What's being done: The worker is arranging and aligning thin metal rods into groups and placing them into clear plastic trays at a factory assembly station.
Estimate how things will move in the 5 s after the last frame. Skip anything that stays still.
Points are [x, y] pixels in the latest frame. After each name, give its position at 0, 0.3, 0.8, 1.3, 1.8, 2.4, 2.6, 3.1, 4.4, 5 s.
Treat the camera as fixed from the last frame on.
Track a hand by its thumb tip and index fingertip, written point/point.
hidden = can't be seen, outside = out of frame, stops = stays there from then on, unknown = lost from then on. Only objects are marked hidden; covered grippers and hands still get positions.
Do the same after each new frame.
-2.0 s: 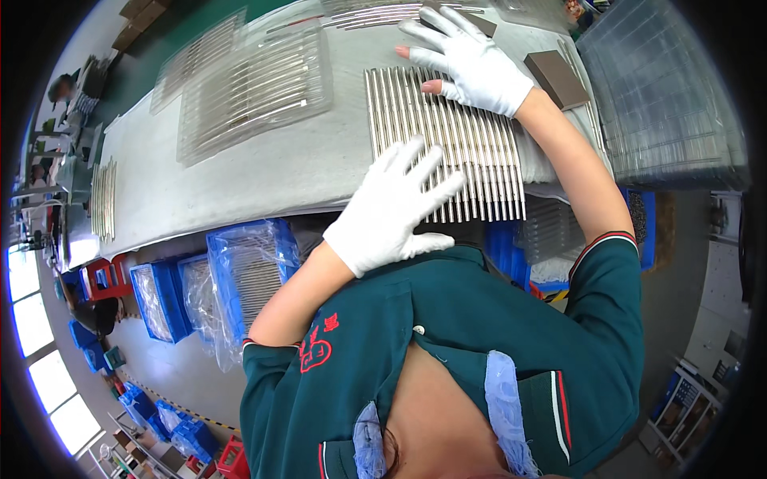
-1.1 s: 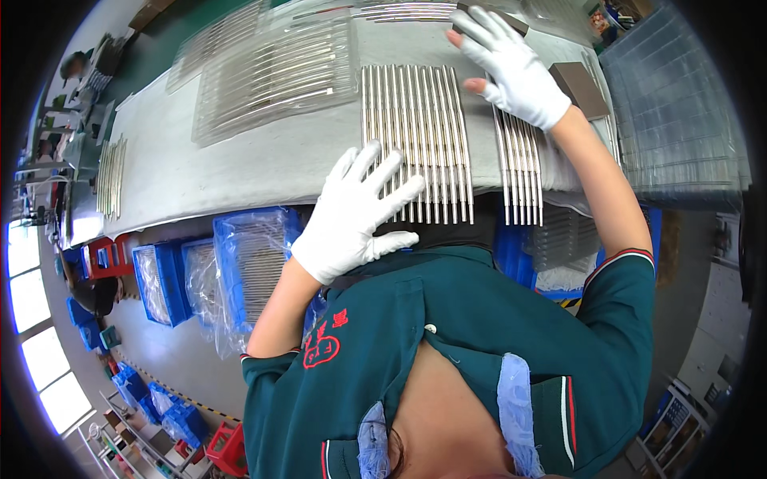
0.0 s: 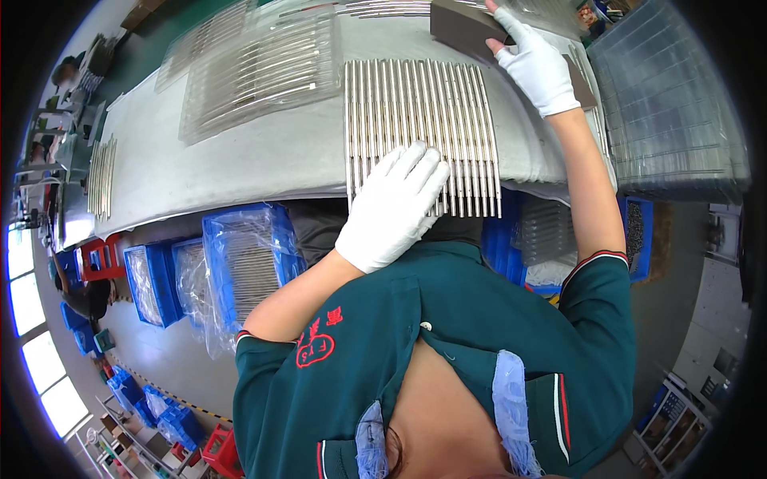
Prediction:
dark brown sanding block: [467, 30] [466, 35] [427, 108] [470, 96] [447, 100] [534, 50] [524, 55] [453, 102] [406, 19] [460, 33]
left hand: [434, 212]/[446, 165] [435, 212]/[443, 168] [449, 226]/[452, 179] [451, 224]/[452, 178] [454, 224]/[455, 176] [445, 227]/[448, 177] [442, 221]/[447, 173] [437, 220]/[443, 183] [444, 229]/[453, 185] [481, 247]/[515, 216]
right hand: [483, 49]/[486, 12] [487, 58]/[485, 18] [474, 117]/[445, 83] [502, 112]/[477, 73] [490, 114]/[465, 75] [553, 77]/[571, 43] [546, 83]/[563, 43] [485, 118]/[467, 74] [441, 19]/[407, 26] [492, 42]/[460, 43]

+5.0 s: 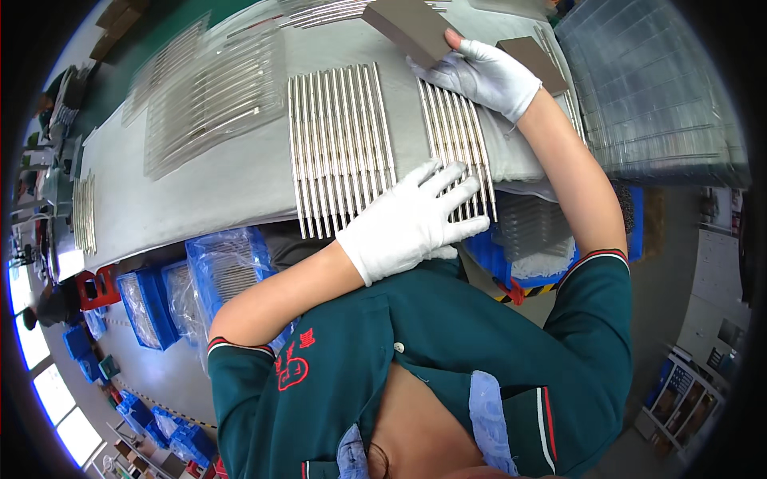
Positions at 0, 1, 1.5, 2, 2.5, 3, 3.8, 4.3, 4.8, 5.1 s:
dark brown sanding block: [410, 28] [462, 13] [421, 15] [380, 17] [449, 15] [368, 25] [383, 6] [325, 32] [439, 15] [432, 10]
row of thin metal rods: [381, 146] [388, 145] [387, 146] [380, 146] [378, 143] [378, 144] [384, 143] [396, 139] [418, 141] [419, 139]
left hand: [452, 255]/[485, 219] [475, 250]/[511, 209] [468, 255]/[510, 218] [431, 262]/[472, 213] [431, 264]/[471, 212] [428, 260]/[464, 201] [379, 247]/[395, 175] [387, 243]/[410, 181] [353, 195]/[345, 131] [341, 177]/[344, 134]
right hand: [448, 32]/[415, 38] [499, 20]/[456, 18] [461, 22]/[419, 31] [419, 18]/[375, 32] [483, 17]/[439, 16] [416, 21]/[375, 32] [422, 2]/[378, 16] [366, 22]/[337, 41] [464, 15]/outside [447, 95]/[435, 39]

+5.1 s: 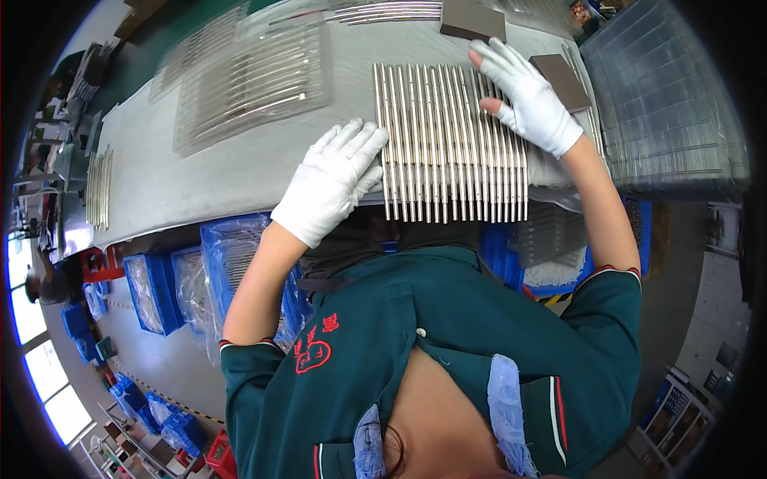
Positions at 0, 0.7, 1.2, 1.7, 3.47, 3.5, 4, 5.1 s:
dark brown sanding block: [472, 22] [472, 22] [474, 25] [474, 29] [393, 106] [408, 102] [423, 98] [398, 104]
left hand: [376, 171]/[383, 130] [412, 228]/[409, 153] [387, 201]/[401, 159] [396, 199]/[408, 155] [410, 200]/[413, 156] [408, 199]/[412, 156] [402, 195]/[412, 157] [391, 195]/[406, 159]
right hand: [480, 102]/[473, 50] [459, 110]/[446, 62] [491, 29]/[507, 3] [485, 53]/[496, 18] [435, 117]/[398, 82] [445, 116]/[410, 78] [452, 113]/[422, 72] [439, 115]/[404, 79]

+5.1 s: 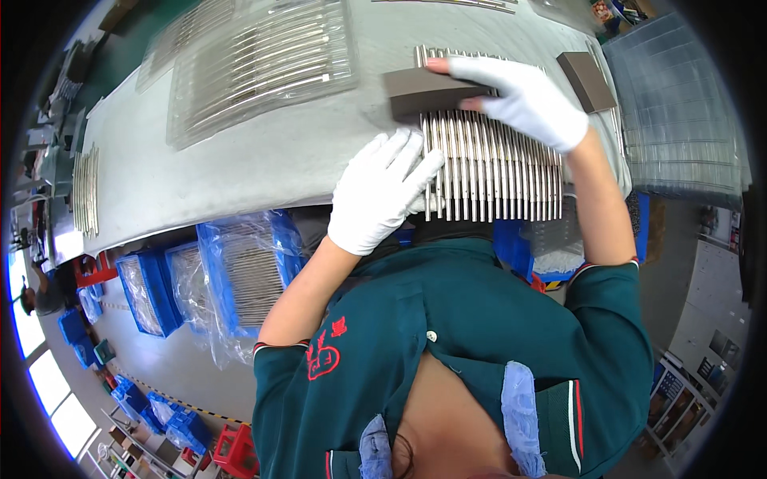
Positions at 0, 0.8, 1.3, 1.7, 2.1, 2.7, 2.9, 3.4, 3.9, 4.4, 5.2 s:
dark brown sanding block: [434, 92] [397, 12] outside [411, 14] [375, 16] [418, 14] [386, 16] [398, 7] [362, 14] [425, 13] [406, 15]
row of thin metal rods: [491, 137] [489, 136] [489, 135] [480, 136] [471, 138] [484, 135] [479, 135] [457, 133] [440, 138] [475, 133] [463, 134]
left hand: [416, 188]/[435, 150] [446, 230]/[439, 154] [456, 240]/[469, 167] [451, 249]/[481, 186] [427, 248]/[443, 183] [458, 247]/[489, 201] [439, 248]/[467, 198] unknown
right hand: [472, 106]/[438, 65] [430, 11]/outside outside/[426, 4] [457, 10]/[407, 29] [418, 8]/[375, 29] [460, 14]/[413, 31] [429, 11]/[388, 29] [439, 7]/[392, 27] [405, 7]/[365, 23] [465, 12]/[420, 28] [455, 12]/[408, 26]

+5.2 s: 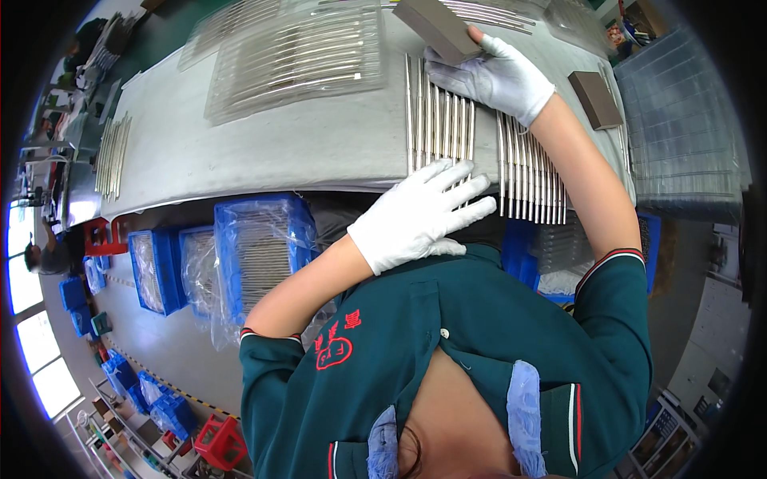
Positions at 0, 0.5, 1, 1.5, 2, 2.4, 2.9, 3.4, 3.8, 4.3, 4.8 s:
dark brown sanding block: [436, 29] [545, 40] [517, 37] [518, 38] [518, 39] [522, 37] [513, 58] [491, 99] [486, 101] [467, 101] [485, 102]
row of thin metal rods: [479, 139] [499, 140] [499, 141] [497, 140] [496, 140] [498, 140] [498, 140] [495, 141] stops
left hand: [457, 249]/[489, 196] [458, 230]/[467, 151] [434, 207]/[464, 154] unknown
right hand: [479, 29]/[437, 39] [558, 46]/[573, 33] [526, 49]/[543, 21] [533, 56]/[551, 26] [534, 59]/[554, 30] [535, 60]/[550, 33] [528, 85]/[536, 43] [509, 118]/[494, 73] [512, 125]/[497, 77] [506, 131]/[491, 80] [513, 124]/[495, 78]

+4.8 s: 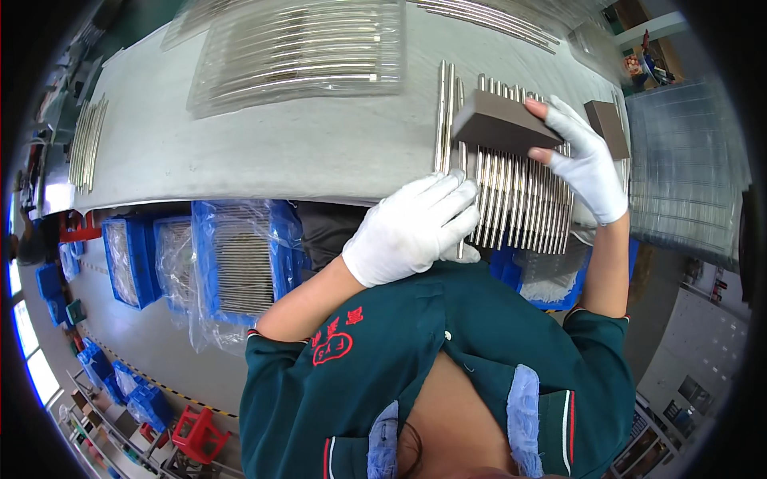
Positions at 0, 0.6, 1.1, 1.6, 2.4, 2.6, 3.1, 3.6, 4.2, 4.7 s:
dark brown sanding block: [505, 123] [541, 116] [470, 126] [475, 114] [577, 79] [557, 88] [558, 84] [619, 103] [497, 50] [435, 28]
left hand: [467, 261]/[479, 208] [461, 262]/[474, 210] [463, 261]/[476, 214] [463, 258]/[473, 206] [459, 257]/[469, 196] [447, 196]/[426, 135] [464, 257]/[463, 164] [464, 248]/[465, 160] [482, 245]/[484, 163] [458, 242]/[474, 175]
right hand: [529, 150]/[521, 101] [564, 150]/[565, 93] [511, 144]/[492, 101] [514, 144]/[504, 92] [581, 111]/[611, 81] [564, 116]/[593, 87] [561, 113]/[589, 85] [610, 119]/[640, 118] [521, 76]/[523, 32] [468, 38]/[444, 16]

